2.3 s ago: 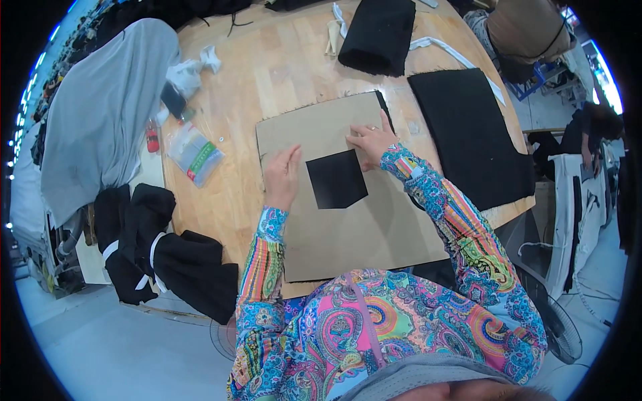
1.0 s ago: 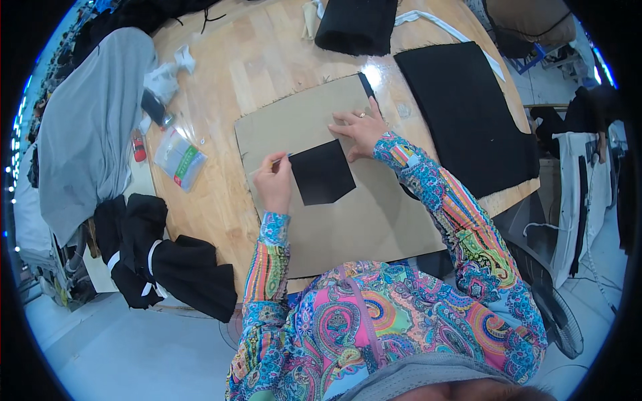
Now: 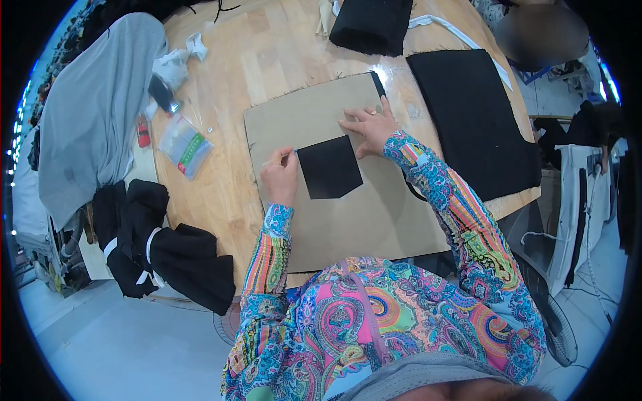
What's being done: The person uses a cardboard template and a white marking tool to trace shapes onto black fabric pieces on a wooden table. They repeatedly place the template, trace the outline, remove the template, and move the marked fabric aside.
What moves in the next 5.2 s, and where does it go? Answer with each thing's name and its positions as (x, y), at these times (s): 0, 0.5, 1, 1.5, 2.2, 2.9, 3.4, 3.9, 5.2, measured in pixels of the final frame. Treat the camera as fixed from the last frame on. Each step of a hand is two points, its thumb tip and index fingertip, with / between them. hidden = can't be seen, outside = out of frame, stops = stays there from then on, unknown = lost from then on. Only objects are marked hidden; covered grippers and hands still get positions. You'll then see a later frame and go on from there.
thin white marking pen: (280, 157) (288, 156) (336, 142) (277, 159) (289, 175) (312, 191) (328, 203) (301, 204) (342, 196)
left hand: (289, 152)/(287, 150) (302, 151)/(300, 148) (341, 138)/(338, 133) (290, 154)/(289, 152) (297, 170)/(295, 167) (311, 202)/(310, 199) (333, 203)/(333, 199) (309, 202)/(308, 198) (348, 196)/(347, 191)

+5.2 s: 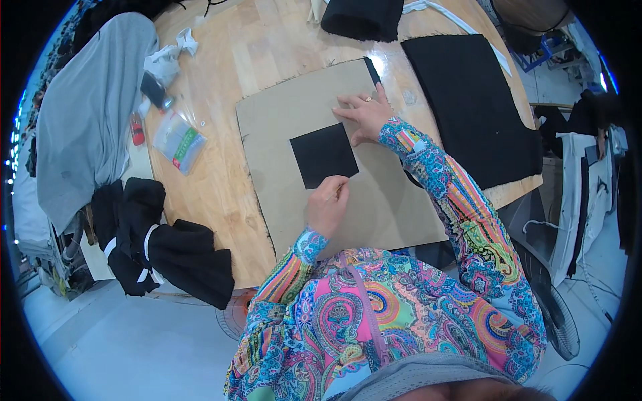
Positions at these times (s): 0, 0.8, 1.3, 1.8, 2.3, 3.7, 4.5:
cardboard template with pocket cutout: (332, 163) (332, 163) (332, 163) (332, 163) (332, 163) (191, 133) (200, 152)
thin white marking pen: (338, 185) (334, 151) (332, 130) (341, 140) (352, 178) hidden (289, 238)
left hand: (344, 186)/(343, 181) (332, 170)/(332, 166) (335, 128)/(334, 125) (343, 140)/(342, 136) (353, 178)/(353, 174) (237, 195)/(232, 202) (306, 244)/(302, 244)

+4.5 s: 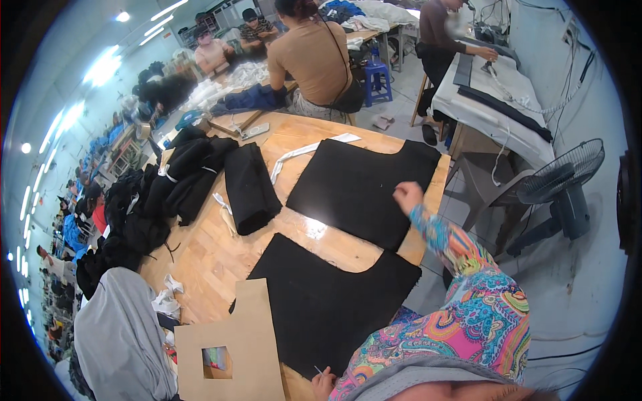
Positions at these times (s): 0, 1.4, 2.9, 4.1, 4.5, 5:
thin white marking pen: (322, 373) (322, 375) (179, 153) (396, 248) (324, 294) outside
black fabric panel: (319, 303) (318, 303) (276, 138) (361, 192) (365, 196) (331, 230)
left hand: (338, 370)/(334, 371) (334, 375)/(332, 374) (212, 158)/(208, 163) (396, 248)/(397, 247) (333, 289)/(327, 290) (262, 390)/(257, 399)
right hand: (400, 194)/(402, 191) (380, 329)/(363, 317) (353, 33)/(342, 30) (442, 152)/(433, 150) (420, 147)/(414, 131) (292, 262)/(281, 250)

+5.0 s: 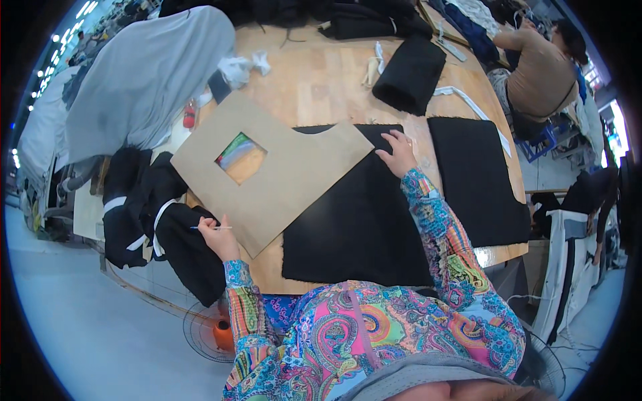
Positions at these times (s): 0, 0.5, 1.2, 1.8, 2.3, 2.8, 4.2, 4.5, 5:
cardboard template with pocket cutout: (257, 168) (258, 172) (264, 171) (236, 146) (378, 212) (360, 206) (350, 208) stops
thin white marking pen: (212, 228) (212, 214) (213, 206) (192, 238) (307, 209) (292, 210) (290, 208) (292, 208) (278, 256)
left hand: (225, 216)/(211, 219) (228, 207)/(214, 209) (227, 199)/(215, 205) (208, 204)/(195, 224) (315, 206)/(308, 207) (298, 209)/(297, 207) (295, 205)/(292, 202) (295, 205)/(292, 200) (290, 255)/(281, 258)
right hand: (380, 154)/(384, 137) (344, 226)/(339, 214) (322, 271)/(314, 265) (401, 77)/(418, 39) (433, 202)/(430, 185) (409, 206)/(418, 179) (332, 185)/(326, 150) stops

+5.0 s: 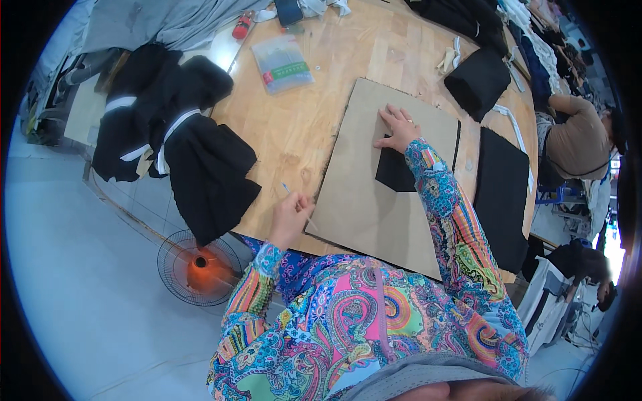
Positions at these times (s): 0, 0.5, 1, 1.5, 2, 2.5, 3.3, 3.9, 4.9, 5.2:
thin white marking pen: (299, 206) (304, 213) (302, 212) (301, 193) (355, 150) (373, 148) (400, 145) (353, 128) (356, 133) (351, 134)
left hand: (312, 208)/(303, 208) (314, 216)/(304, 215) (311, 213)/(303, 214) (319, 200)/(316, 196) (358, 150)/(358, 146) (381, 135)/(380, 135) (410, 148)/(407, 145) (370, 131)/(368, 128) (367, 134)/(363, 132) (364, 134)/(361, 132)
right hand: (377, 148)/(381, 112) (376, 147)/(380, 110) (376, 147)/(380, 111) (373, 148)/(376, 112) (383, 155)/(386, 120) (413, 189)/(418, 151) unknown

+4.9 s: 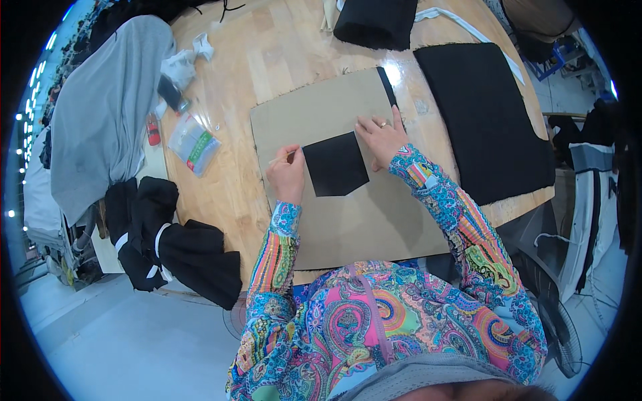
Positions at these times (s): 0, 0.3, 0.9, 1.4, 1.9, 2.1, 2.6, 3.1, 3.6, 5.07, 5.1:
thin white marking pen: (288, 155) (284, 159) (298, 184) (304, 204) (332, 202) (330, 202) (305, 204) (356, 189) (341, 199) (345, 142) (345, 142)
left hand: (298, 149)/(295, 148) (295, 151)/(294, 149) (305, 179)/(304, 175) (312, 198)/(311, 195) (337, 199)/(336, 195) (335, 199)/(334, 195) (314, 198)/(313, 194) (363, 187)/(363, 182) (348, 195)/(348, 191) (350, 138)/(347, 134) (350, 139)/(348, 134)

